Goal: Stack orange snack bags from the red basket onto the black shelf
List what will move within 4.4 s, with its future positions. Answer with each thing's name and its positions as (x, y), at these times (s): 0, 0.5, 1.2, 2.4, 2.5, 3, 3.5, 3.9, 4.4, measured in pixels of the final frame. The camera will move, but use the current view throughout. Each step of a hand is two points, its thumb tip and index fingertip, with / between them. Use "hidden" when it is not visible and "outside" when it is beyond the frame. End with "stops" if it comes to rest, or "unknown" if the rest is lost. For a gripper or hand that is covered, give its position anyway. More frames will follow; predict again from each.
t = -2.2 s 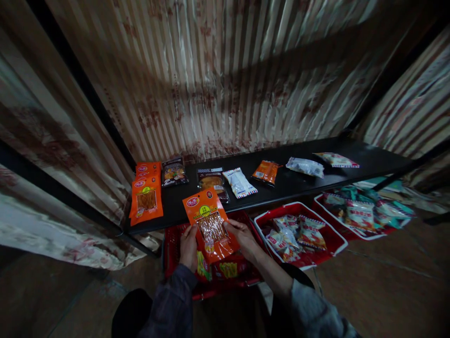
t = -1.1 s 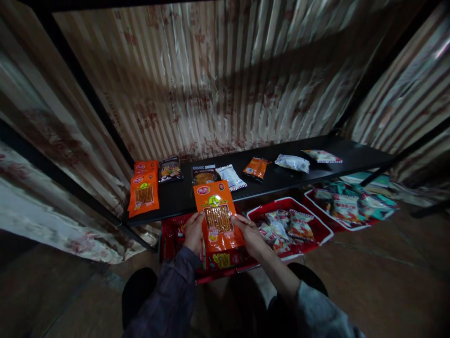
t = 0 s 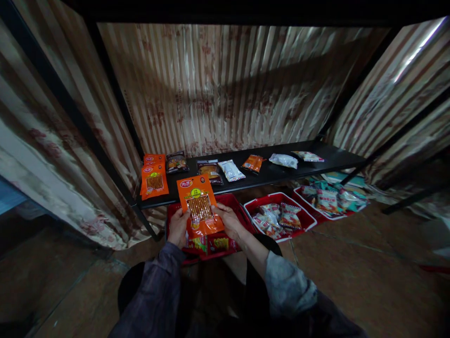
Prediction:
orange snack bag: (200, 206) (208, 199) (196, 200) (203, 212) (202, 213) (201, 214) (201, 207) (194, 206) (192, 218)
left hand: (193, 207)/(191, 205) (205, 213)/(203, 210) (192, 216)/(188, 212) (193, 216)/(191, 216) (191, 214)/(190, 214) (189, 210)/(187, 212) (196, 214)/(193, 207) (192, 212)/(195, 209) (183, 211)/(190, 211)
right hand: (211, 205)/(210, 204) (220, 202)/(218, 201) (209, 219)/(207, 210) (212, 209)/(214, 207) (211, 210)/(212, 209) (209, 211)/(211, 208) (210, 205)/(207, 204) (193, 226)/(188, 213) (208, 207)/(207, 204)

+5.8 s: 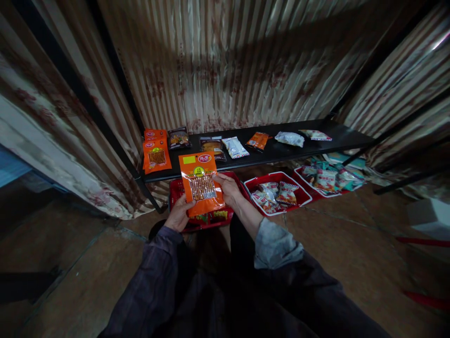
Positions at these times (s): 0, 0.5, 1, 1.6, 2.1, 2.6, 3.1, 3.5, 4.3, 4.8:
orange snack bag: (202, 184) (193, 181) (202, 186) (205, 180) (219, 184) (209, 188) (202, 180) (202, 182) (194, 175) (189, 174)
left hand: (199, 201)/(197, 192) (191, 200)/(188, 190) (201, 203)/(198, 193) (212, 202)/(211, 193) (200, 192)/(196, 186) (202, 191)/(200, 190) (196, 185)/(193, 184) (199, 197)/(193, 188) (194, 188)/(190, 183) (187, 188)/(184, 183)
right hand: (210, 175)/(213, 175) (205, 197)/(203, 192) (214, 186)/(212, 188) (204, 195)/(205, 181) (225, 181)/(222, 184) (218, 187)/(216, 188) (213, 193)/(208, 181) (212, 196)/(208, 187) (205, 185)/(204, 185) (199, 184)/(199, 183)

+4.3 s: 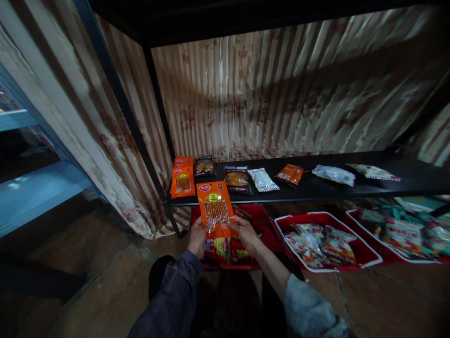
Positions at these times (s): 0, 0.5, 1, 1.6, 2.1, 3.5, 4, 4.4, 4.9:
orange snack bag: (216, 209) (211, 207) (205, 198) (199, 191) (197, 188) (182, 184) stops
left hand: (215, 224)/(211, 217) (208, 222)/(205, 215) (201, 211)/(199, 209) (191, 201)/(190, 199) (189, 198)/(188, 195) (176, 194)/(175, 188) (180, 192)/(181, 189) (185, 192)/(181, 187) (184, 192)/(180, 186)
right hand: (226, 222)/(226, 221) (220, 220)/(220, 217) (215, 211)/(215, 208) (204, 201)/(205, 200) (201, 197)/(201, 195) (190, 192)/(189, 192) (190, 193)/(191, 187) (192, 188)/(193, 185) (185, 173)/(183, 169)

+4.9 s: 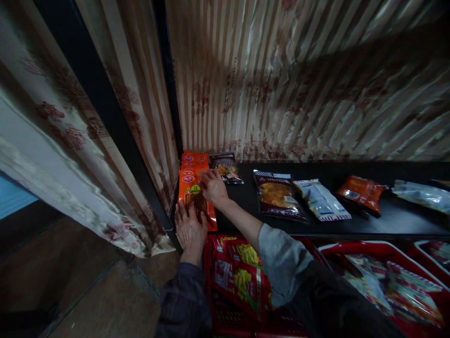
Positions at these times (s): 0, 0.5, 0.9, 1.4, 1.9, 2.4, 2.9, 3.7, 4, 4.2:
left hand: (199, 214)/(192, 203) (199, 213)/(191, 202) (198, 211)/(191, 201) (200, 211)/(191, 200) (202, 210)/(190, 199) (199, 207)/(188, 197) (197, 205)/(185, 196) stops
right hand: (201, 182)/(197, 175) (193, 169)/(191, 169) (194, 168)/(193, 170) (195, 168)/(195, 170) (202, 170)/(201, 165) (210, 190)/(212, 179) stops

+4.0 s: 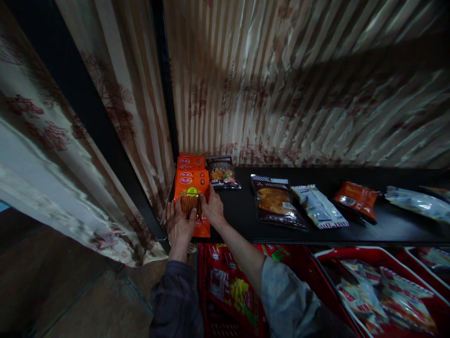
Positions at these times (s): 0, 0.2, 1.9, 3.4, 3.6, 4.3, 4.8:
left hand: (191, 209)/(179, 199) (191, 209)/(179, 199) (181, 190)/(177, 181) (185, 201)/(176, 193) (190, 215)/(181, 204) (199, 211)/(193, 198) (200, 212)/(193, 200)
right hand: (203, 195)/(209, 185) (203, 195)/(209, 184) (202, 194)/(207, 183) (202, 195)/(208, 182) (202, 195)/(207, 182) (202, 195)/(208, 184) (208, 186)/(209, 176)

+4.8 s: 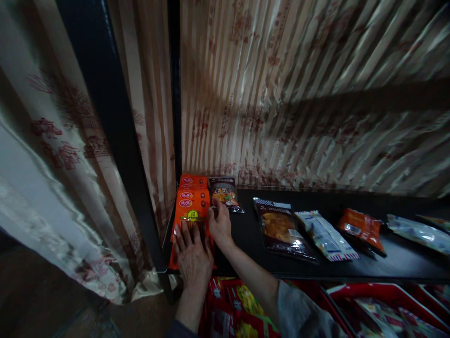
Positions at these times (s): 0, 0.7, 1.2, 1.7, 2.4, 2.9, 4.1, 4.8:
right hand: (211, 209)/(211, 199) (200, 187)/(199, 187) (199, 187)/(200, 186) (200, 185)/(201, 184) (190, 188)/(192, 191) (192, 190)/(191, 190) (204, 228)/(208, 213) (203, 226)/(210, 211)

